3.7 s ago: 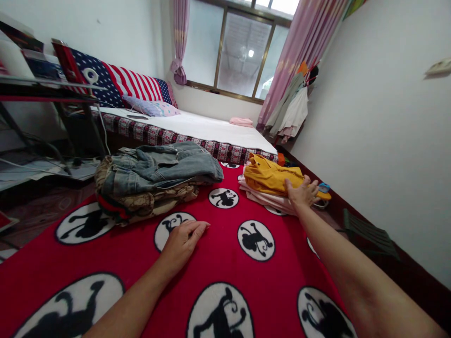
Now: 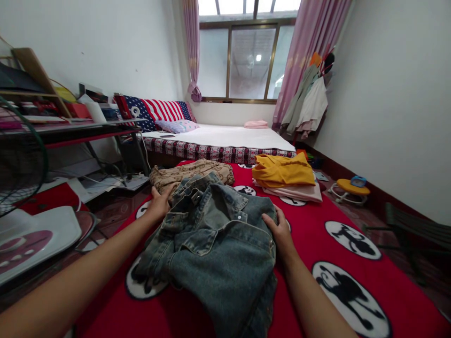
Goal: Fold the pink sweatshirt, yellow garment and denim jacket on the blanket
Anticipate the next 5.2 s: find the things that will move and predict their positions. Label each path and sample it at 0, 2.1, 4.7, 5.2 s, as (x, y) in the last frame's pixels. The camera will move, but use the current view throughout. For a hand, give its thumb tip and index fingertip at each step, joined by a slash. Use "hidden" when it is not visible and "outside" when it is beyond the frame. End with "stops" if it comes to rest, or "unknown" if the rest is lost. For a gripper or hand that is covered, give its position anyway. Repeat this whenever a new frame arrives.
blue denim jacket: (215, 239) (208, 246) (257, 292) (253, 284)
right hand: (263, 214)/(269, 204) (259, 244)/(255, 237) unknown

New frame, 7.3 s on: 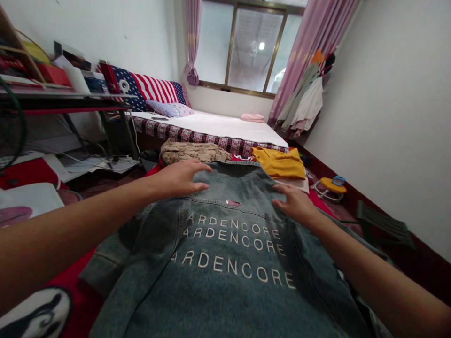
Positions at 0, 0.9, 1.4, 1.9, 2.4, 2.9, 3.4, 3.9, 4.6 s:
blue denim jacket: (229, 252) (229, 252) (229, 252) (226, 246) (236, 254) (240, 260) (257, 266) (257, 266) (248, 251)
left hand: (202, 190)/(208, 175) (224, 198)/(232, 177) (211, 232)/(217, 219) (136, 217)/(129, 216) (193, 131)/(190, 124) (194, 219)/(198, 202) (199, 220)/(200, 204) stops
right hand: (275, 203)/(274, 191) (253, 192)/(259, 175) (259, 212)/(260, 202) (261, 213)/(259, 208) (262, 214)/(259, 209) (263, 216)/(261, 210) unknown

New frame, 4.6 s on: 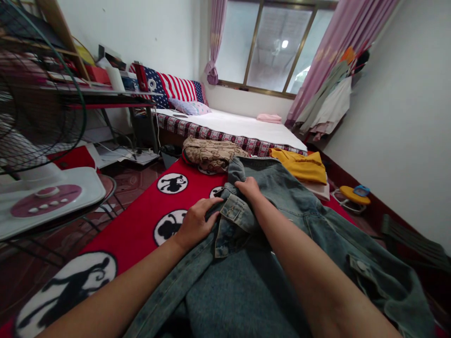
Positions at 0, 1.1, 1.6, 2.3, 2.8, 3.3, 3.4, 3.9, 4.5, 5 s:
blue denim jacket: (268, 246) (255, 235) (264, 234) (262, 237) (261, 234) (279, 251) (285, 250) (280, 248) (276, 239) (278, 240)
left hand: (219, 213)/(221, 199) (179, 233)/(178, 213) (151, 230)/(162, 216) (156, 252)/(170, 243) unknown
right hand: (235, 183)/(240, 181) (317, 275)/(313, 249) (358, 294)/(343, 262) (242, 211)/(234, 188) (287, 184)/(295, 166) (233, 282)/(211, 270) (252, 230)/(233, 230) (257, 199)/(264, 174) (286, 188)/(274, 179) (240, 227)/(233, 215)

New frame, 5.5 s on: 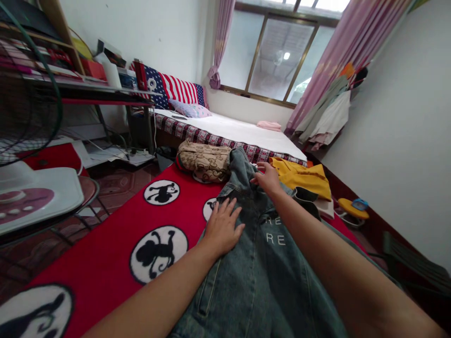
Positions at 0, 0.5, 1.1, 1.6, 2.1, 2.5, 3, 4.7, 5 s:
blue denim jacket: (271, 249) (267, 243) (266, 247) (266, 246) (276, 271) (276, 271) (281, 278) (278, 261) (280, 263)
left hand: (244, 224)/(242, 208) (243, 224)/(241, 208) (243, 226)/(244, 208) (241, 224)/(238, 205) (240, 224)/(238, 207) (218, 268)/(221, 236) outside (250, 211)/(244, 193) (250, 214)/(254, 202)
right hand: (254, 175)/(254, 165) (254, 178)/(255, 175) (262, 161)/(263, 158) (234, 175)/(238, 167) (243, 234)/(239, 216) (263, 290)/(245, 260) outside (377, 239)/(369, 232) unknown

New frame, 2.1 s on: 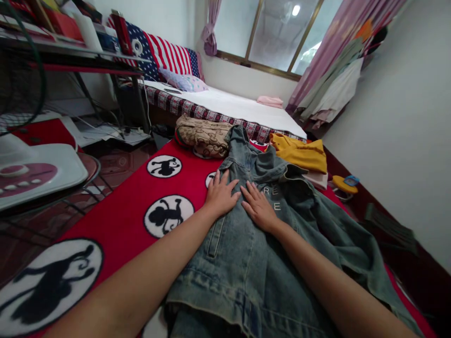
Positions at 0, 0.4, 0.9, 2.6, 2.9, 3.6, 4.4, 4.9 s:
blue denim jacket: (271, 230) (271, 230) (276, 233) (274, 224) (275, 225) (276, 225) (277, 225) (282, 226)
left hand: (241, 194)/(238, 180) (222, 227)/(224, 203) (193, 308)/(209, 294) (250, 183)/(244, 168) (250, 186)/(253, 175) (250, 186)/(254, 175) (250, 178)/(251, 169) (217, 156)/(223, 160)
right hand: (243, 203)/(239, 188) (261, 243)/(245, 222) (262, 281)/(248, 288) (362, 203)/(355, 199) unknown

